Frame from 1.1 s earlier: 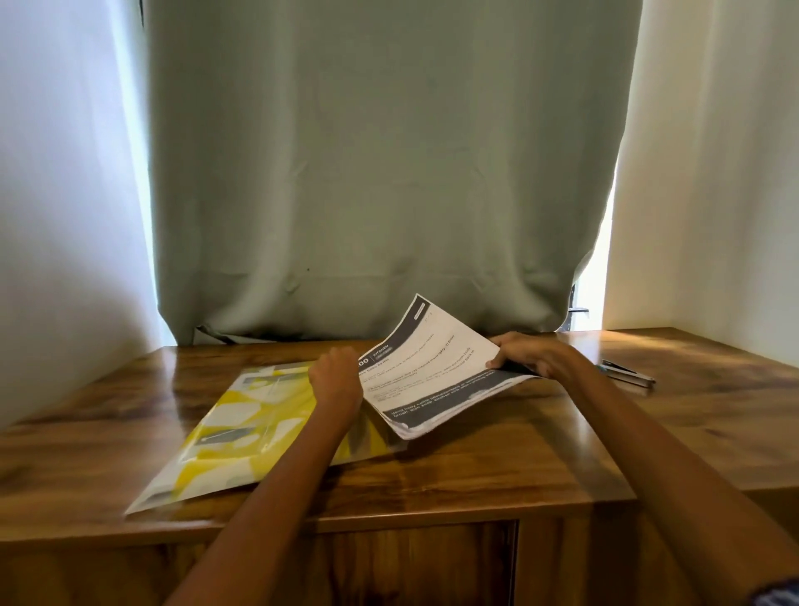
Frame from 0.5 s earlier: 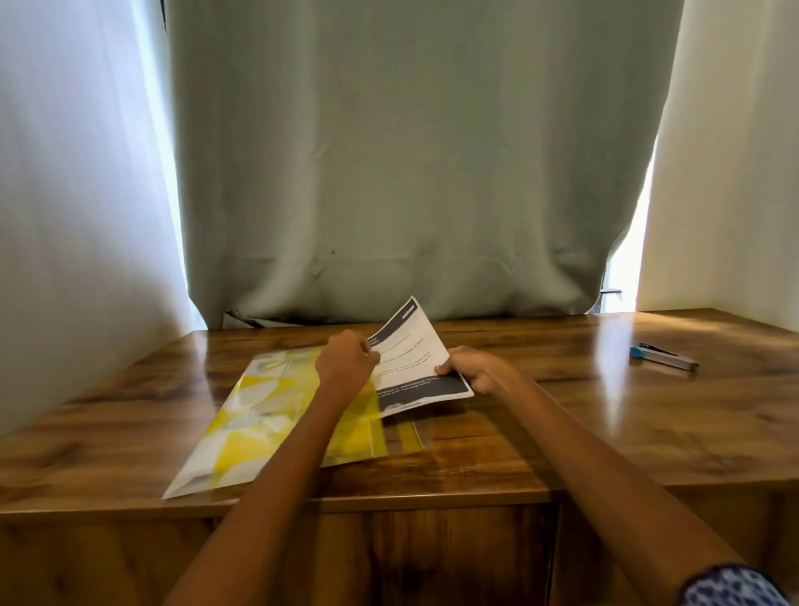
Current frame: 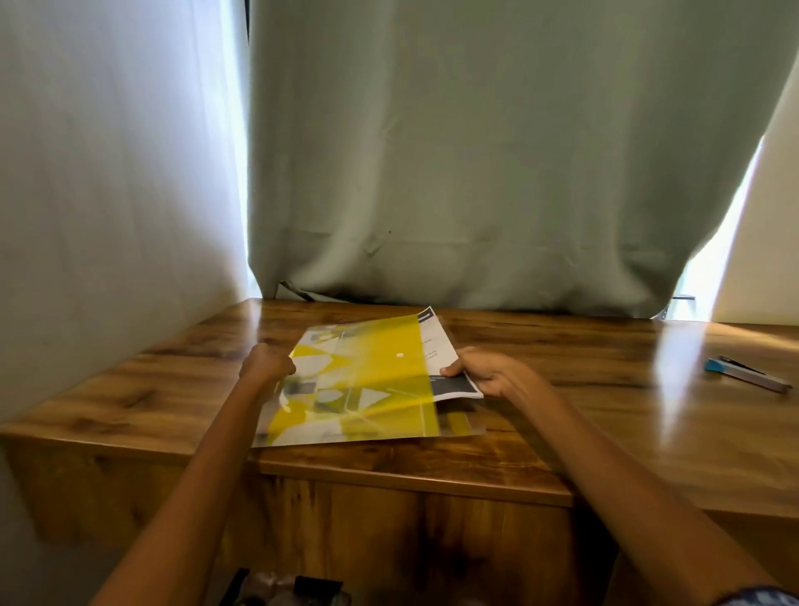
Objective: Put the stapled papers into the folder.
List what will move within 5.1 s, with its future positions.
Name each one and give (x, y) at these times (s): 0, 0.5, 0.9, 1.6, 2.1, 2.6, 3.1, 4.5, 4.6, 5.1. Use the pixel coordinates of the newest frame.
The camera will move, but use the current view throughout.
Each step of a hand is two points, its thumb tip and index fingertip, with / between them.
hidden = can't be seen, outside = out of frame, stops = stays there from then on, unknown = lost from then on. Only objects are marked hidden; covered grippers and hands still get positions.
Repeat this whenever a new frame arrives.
stapled printed papers: (397, 366) (362, 375) (356, 381) (463, 397) (508, 413) (501, 412) (499, 414) (492, 409) (491, 408) (495, 402)
yellow patterned plastic folder: (362, 381) (364, 383) (364, 383) (462, 393) (503, 405) (498, 406) (495, 408) (491, 402) stops
left hand: (292, 374)/(284, 373) (291, 379)/(286, 371) (292, 382)/(287, 370) (457, 387)/(430, 403) (483, 370)/(453, 356) (493, 374)/(483, 350) (497, 369)/(437, 310) (480, 373)/(495, 371) (482, 369)/(496, 362) (497, 379)/(464, 378)
right hand: (442, 379)/(430, 370) (417, 365)/(403, 362) (412, 362)/(404, 365) (483, 373)/(500, 374) (525, 369)/(531, 367) (519, 355)/(527, 330) (515, 346)/(508, 342) (520, 370)/(516, 368) (529, 375)/(509, 366) (517, 370)/(524, 362)

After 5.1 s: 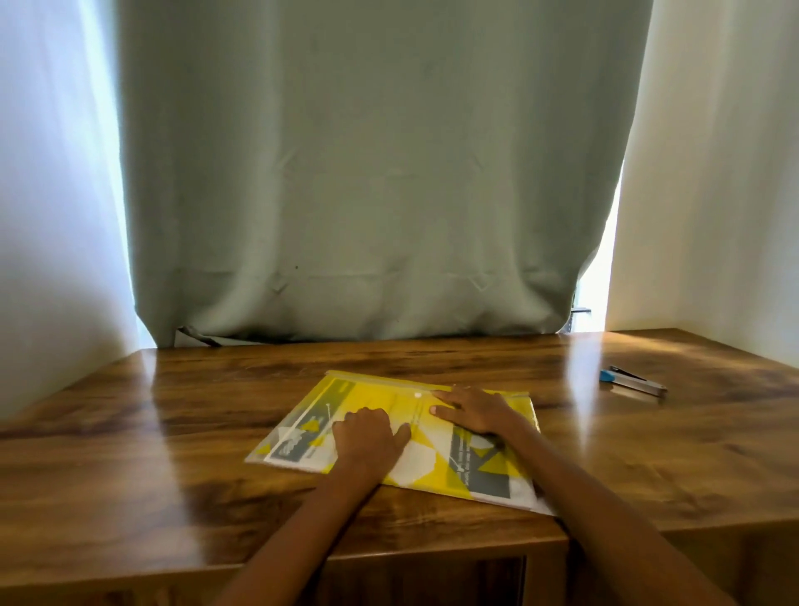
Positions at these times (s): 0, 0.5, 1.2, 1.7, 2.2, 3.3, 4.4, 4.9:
stapled printed papers: (406, 444) (325, 422) (283, 413) (266, 422) hidden hidden (231, 420) (54, 444)
yellow patterned plastic folder: (406, 437) (331, 420) (288, 413) (274, 422) (302, 399) hidden (238, 424) (67, 451)
blue and silver stapler: (633, 381) (633, 381) (633, 381) (633, 381) (633, 381) outside hidden hidden
left hand: (404, 419)/(372, 421) (353, 419)/(317, 396) (275, 413)/(269, 412) (336, 388)/(337, 383) (510, 368)/(508, 367) (663, 360)/(668, 370) (327, 410)/(317, 390) (182, 436)/(181, 412)
right hand: (424, 407)/(435, 394) (381, 423)/(401, 408) (320, 422)/(340, 409) (367, 372)/(373, 377) (545, 373)/(545, 363) (739, 403)/(762, 380) (341, 415)/(339, 428) (201, 420)/(189, 400)

